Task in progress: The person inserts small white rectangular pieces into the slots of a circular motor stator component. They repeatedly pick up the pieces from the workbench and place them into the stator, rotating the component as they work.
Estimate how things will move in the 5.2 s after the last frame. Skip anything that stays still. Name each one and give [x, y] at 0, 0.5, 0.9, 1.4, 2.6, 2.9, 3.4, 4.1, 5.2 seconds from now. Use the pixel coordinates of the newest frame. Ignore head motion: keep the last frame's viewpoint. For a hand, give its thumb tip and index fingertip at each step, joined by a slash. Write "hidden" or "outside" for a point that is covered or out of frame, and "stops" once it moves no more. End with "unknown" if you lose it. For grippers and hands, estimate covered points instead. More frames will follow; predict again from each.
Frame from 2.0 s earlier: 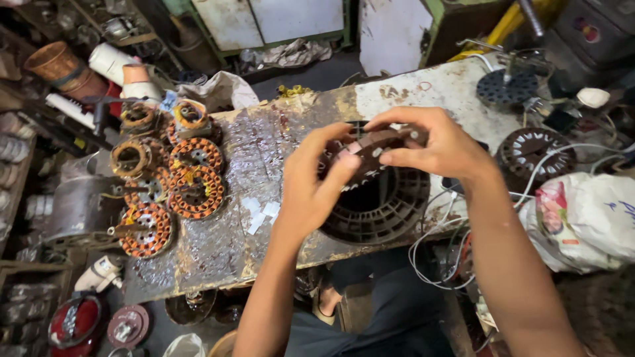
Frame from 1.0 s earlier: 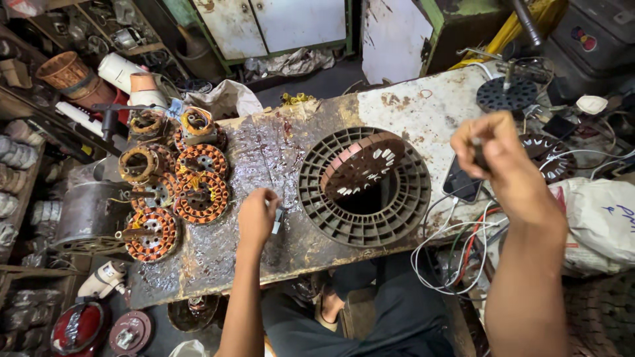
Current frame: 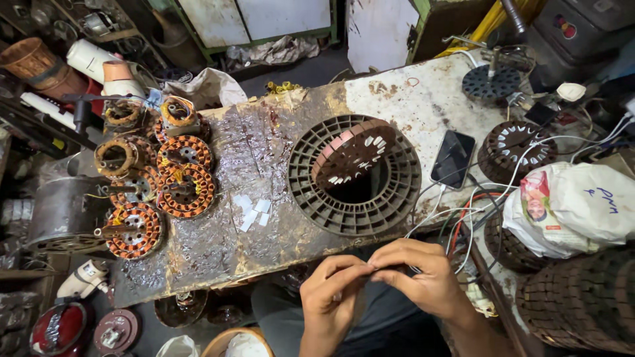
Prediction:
brown slotted stator core: [353, 155] [353, 155] [353, 155] [353, 155] [344, 156] [345, 159] [350, 159] [359, 154] [350, 170]
short dark metal rod: [399, 270] [402, 278] [405, 285] [403, 280] [372, 155] [375, 169] [394, 146] [389, 126] [389, 151]
small white insulation piece: [371, 268] [376, 281] [383, 280] [384, 281] [356, 151] [356, 154] [355, 153] [358, 153] [353, 162]
left hand: [364, 278]/[366, 261] [370, 287]/[369, 278] [380, 287]/[375, 274] [382, 284]/[376, 274] [330, 169]/[323, 151] [328, 169]/[325, 151] [330, 171]/[326, 153] [360, 162]/[342, 145] [254, 195]/[247, 194]
right hand: [378, 276]/[379, 264] [383, 284]/[385, 278] [392, 286]/[391, 273] [393, 287]/[390, 272] [359, 149]/[374, 153] [355, 157]/[362, 144] [358, 157]/[362, 123] [372, 153]/[360, 134] [354, 180]/[354, 132]

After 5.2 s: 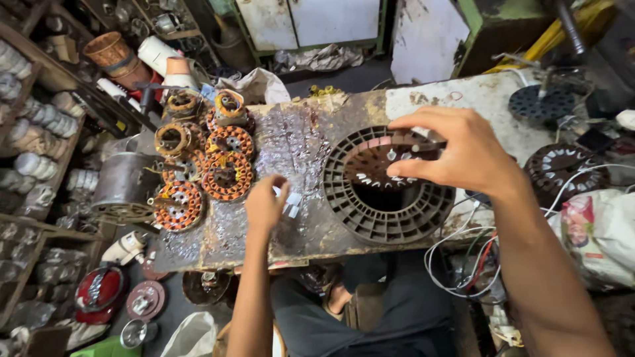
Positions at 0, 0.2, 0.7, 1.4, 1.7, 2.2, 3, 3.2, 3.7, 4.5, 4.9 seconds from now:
short dark metal rod: [429, 148] [446, 149] [493, 169] [487, 187] [419, 245] [421, 226] [416, 240] [425, 235] [446, 196] [424, 186] [408, 184]
small white insulation piece: hidden hidden hidden [293, 190] [371, 212] [408, 211] [412, 238] [404, 233] [415, 183] [392, 169] [386, 164]
left hand: [289, 184]/[283, 182] [302, 195]/[290, 194] [300, 193]/[295, 192] [297, 186]/[294, 186] [359, 219]/[359, 210] [399, 224]/[411, 211] [409, 253]/[409, 233] [407, 241]/[403, 231] [358, 169]/[337, 144] [366, 179]/[357, 165] [367, 181]/[358, 165]
right hand: [390, 172]/[396, 126] [404, 172]/[416, 104] [498, 178]/[506, 174] [488, 197]/[490, 186] [428, 246]/[429, 232] [420, 229]/[423, 213] [427, 233]/[426, 223] [419, 241]/[421, 223] [422, 196]/[426, 184] [400, 178]/[404, 166] [392, 168]/[397, 157]

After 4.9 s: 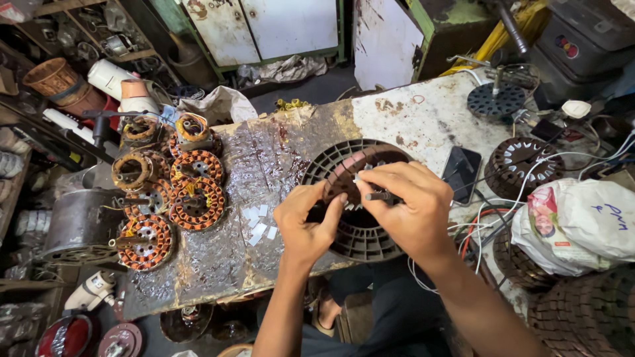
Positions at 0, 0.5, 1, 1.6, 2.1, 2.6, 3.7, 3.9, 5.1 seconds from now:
short dark metal rod: [381, 197] [365, 176] [378, 181] [359, 160] [357, 159] [364, 157] [423, 248] [437, 270] [405, 230]
small white insulation piece: hidden hidden hidden hidden hidden hidden [388, 272] [401, 268] [375, 219]
left hand: [341, 196]/[330, 182] [342, 197]/[333, 182] [341, 196]/[329, 178] [336, 201]/[329, 181] [334, 198]/[327, 180] [260, 191]/[263, 187] [379, 276]/[383, 265] [389, 281]/[393, 262] [337, 229]/[319, 207]
right hand: [363, 183]/[367, 172] [361, 174]/[374, 176] [354, 189]/[361, 156] [354, 186]/[350, 162] [358, 187]/[347, 157] [353, 188]/[348, 147] [400, 282]/[399, 264] [403, 275]/[407, 263] [382, 229]/[384, 216]

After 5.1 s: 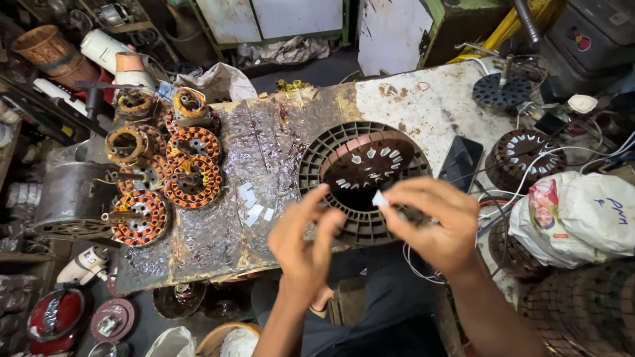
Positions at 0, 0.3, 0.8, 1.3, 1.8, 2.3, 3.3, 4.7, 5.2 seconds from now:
brown slotted stator core: [367, 162] [359, 149] [355, 145] [360, 152] [360, 156] [367, 159] [362, 154] [371, 157] [368, 159]
short dark metal rod: [409, 211] [351, 189] [351, 177] [377, 176] [373, 191] [399, 166] [405, 161] [434, 146] [431, 141]
small white insulation piece: [379, 199] [339, 172] [341, 163] [358, 155] hidden hidden hidden [348, 168] [341, 172]
left hand: [340, 208]/[323, 184] [321, 180]/[315, 164] [322, 172]/[320, 155] [335, 165]/[335, 144] [335, 167]/[337, 142] [337, 169]/[339, 144] [364, 162]/[355, 141] [365, 176]/[352, 138] [353, 178]/[349, 143]
right hand: [386, 209]/[388, 196] [347, 175]/[346, 164] [351, 165]/[351, 154] [367, 164]/[367, 150] [369, 167]/[364, 153] [369, 163]/[370, 124] [379, 147]/[371, 123] [402, 147]/[399, 126] [401, 157]/[397, 133]

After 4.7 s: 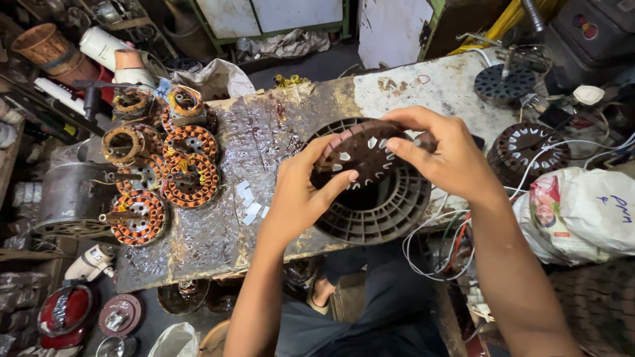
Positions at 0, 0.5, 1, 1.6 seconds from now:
short dark metal rod: [425, 143] [422, 138] [425, 134] [464, 153]
left hand: [354, 175]/[340, 136] [343, 177]/[337, 142] [263, 146]/[267, 138] [252, 178]/[246, 179]
right hand: [393, 144]/[389, 123] [392, 154]/[387, 130] [393, 154]/[390, 124] [468, 150]/[451, 125]

